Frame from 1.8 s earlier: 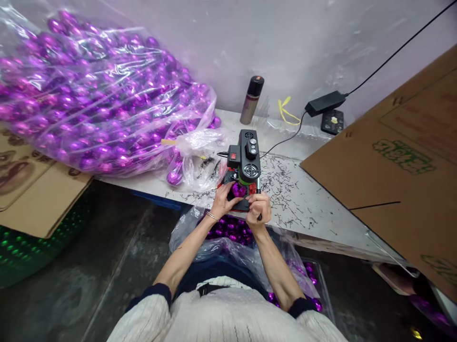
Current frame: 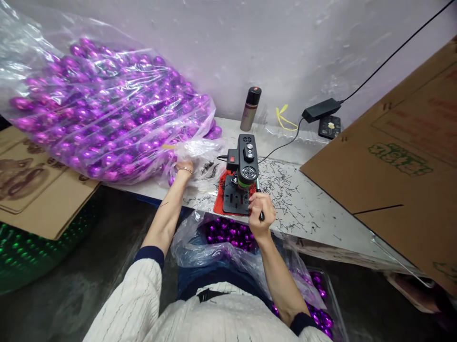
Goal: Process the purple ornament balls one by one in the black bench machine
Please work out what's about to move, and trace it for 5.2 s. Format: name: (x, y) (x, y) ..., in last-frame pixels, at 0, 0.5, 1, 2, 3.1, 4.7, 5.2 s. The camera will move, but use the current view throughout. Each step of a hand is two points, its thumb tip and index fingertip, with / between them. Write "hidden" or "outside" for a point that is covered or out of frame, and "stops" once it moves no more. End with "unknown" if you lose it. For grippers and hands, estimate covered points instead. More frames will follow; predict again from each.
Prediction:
black machine lever handle: (261, 215) (262, 214) (262, 213) (272, 204) (260, 218) (262, 215) (272, 205)
purple ornament ball: hidden (200, 158) (210, 162) (233, 191) (240, 194) hidden hidden
purple ornament ball: hidden hidden hidden (212, 154) (212, 154) (215, 155) (227, 191)
left hand: (195, 163)/(192, 163) (204, 164)/(201, 156) (215, 168)/(212, 159) (238, 197)/(232, 184) (244, 202)/(237, 187) (220, 155)/(215, 153) (228, 191)/(224, 184)
right hand: (257, 201)/(249, 210) (257, 201)/(249, 210) (258, 200)/(250, 210) (263, 188)/(256, 200) (254, 208)/(249, 211) (257, 201)/(250, 211) (264, 188)/(256, 200)

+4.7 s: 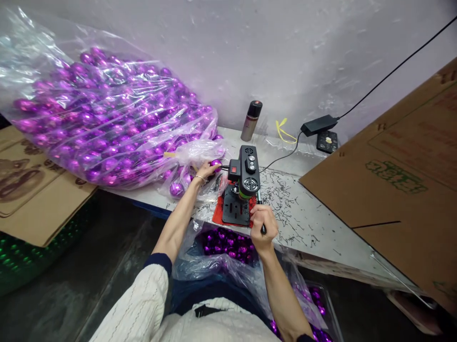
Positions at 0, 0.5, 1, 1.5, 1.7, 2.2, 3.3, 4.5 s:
black machine lever handle: (263, 228) (273, 218) (270, 223) (260, 230) (260, 230) (259, 230) (263, 228) (267, 226)
purple ornament ball: (216, 164) (228, 201) (239, 204) (239, 203) (240, 203) (238, 205) hidden hidden
left hand: (220, 163)/(216, 161) (227, 201)/(224, 193) (240, 212)/(234, 197) (240, 212)/(235, 197) (240, 213)/(235, 197) (241, 212)/(235, 197) (193, 177)/(192, 177) (240, 211)/(233, 194)
right hand: (258, 213)/(250, 223) (265, 200)/(257, 212) (262, 206)/(254, 213) (255, 218)/(248, 221) (256, 219)/(249, 222) (256, 221)/(248, 223) (258, 212)/(250, 220) (260, 210)/(252, 217)

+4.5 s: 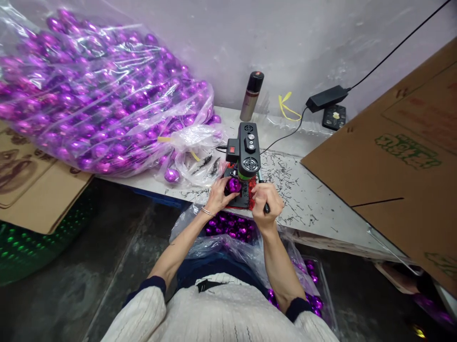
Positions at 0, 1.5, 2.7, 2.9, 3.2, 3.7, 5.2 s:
large clear bag of purple balls: (106, 97) (106, 97) (98, 87) (98, 89) (105, 96) stops
purple ornament ball: hidden hidden hidden hidden (206, 154) (209, 151) (235, 188)
left hand: (239, 194)/(233, 178) (244, 196)/(238, 179) (186, 135)/(181, 109) (187, 134)/(185, 121) (205, 147)/(202, 146) (215, 156)/(210, 143) (239, 197)/(232, 181)

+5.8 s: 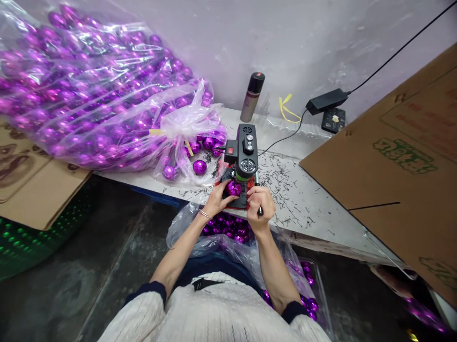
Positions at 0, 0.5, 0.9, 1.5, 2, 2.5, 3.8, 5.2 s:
black machine lever handle: (260, 210) (268, 202) (267, 204) (264, 206) (256, 213) (256, 213) (261, 210) (261, 209)
purple ornament ball: (199, 167) (199, 167) (199, 167) (199, 167) (199, 167) (199, 167) (199, 167) (234, 186)
left hand: (237, 198)/(232, 180) (232, 188)/(229, 177) (230, 186)/(228, 177) (239, 194)/(233, 178) (238, 196)/(233, 180) (238, 196)/(233, 181) (237, 235)/(242, 221) (237, 196)/(233, 180)
right hand: (253, 195)/(246, 203) (260, 185)/(252, 195) (259, 186)/(251, 195) (257, 190)/(249, 197) (251, 199)/(244, 204) (251, 202)/(245, 205) (256, 194)/(248, 202) (254, 195)/(246, 202)

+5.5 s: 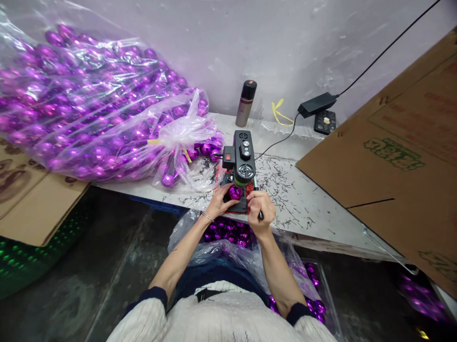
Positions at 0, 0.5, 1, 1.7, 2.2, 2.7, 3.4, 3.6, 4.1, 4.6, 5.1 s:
purple ornament ball: (235, 193) (234, 193) (235, 193) (235, 217) hidden hidden hidden hidden hidden hidden hidden
left hand: (239, 201)/(234, 184) (239, 201)/(234, 185) (239, 201)/(234, 184) (236, 224)/(237, 207) (213, 156)/(211, 151) unknown
right hand: (253, 201)/(246, 207) (251, 205)/(245, 208) (251, 206)/(245, 210) (259, 192)/(251, 203) (255, 200)/(248, 210) (254, 199)/(247, 209) (253, 200)/(246, 207) (253, 200)/(245, 207) (251, 205)/(244, 208) (251, 207)/(244, 210) (259, 193)/(250, 202)

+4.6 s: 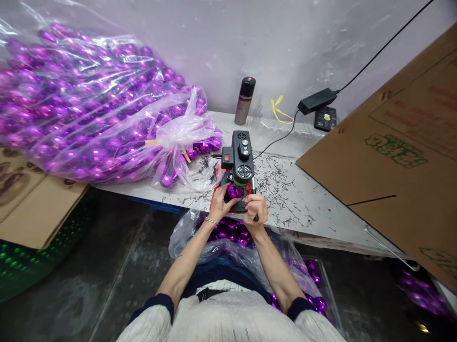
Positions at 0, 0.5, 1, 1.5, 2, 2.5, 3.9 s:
black machine lever handle: (256, 217) (266, 208) (260, 214) (259, 215) (267, 205) (266, 210) (253, 215)
purple ornament ball: hidden hidden hidden (199, 159) (230, 193) (235, 191) (234, 191)
left hand: (239, 197)/(231, 183) (238, 205)/(233, 189) (210, 174)/(213, 164) (207, 164)/(200, 153) (234, 198)/(224, 186) (238, 198)/(231, 184) (238, 199)/(231, 185)
right hand: (251, 207)/(245, 209) (259, 192)/(250, 202) (254, 200)/(248, 209) (253, 200)/(247, 209) (259, 189)/(252, 200) (258, 193)/(249, 201) (249, 207)/(243, 210)

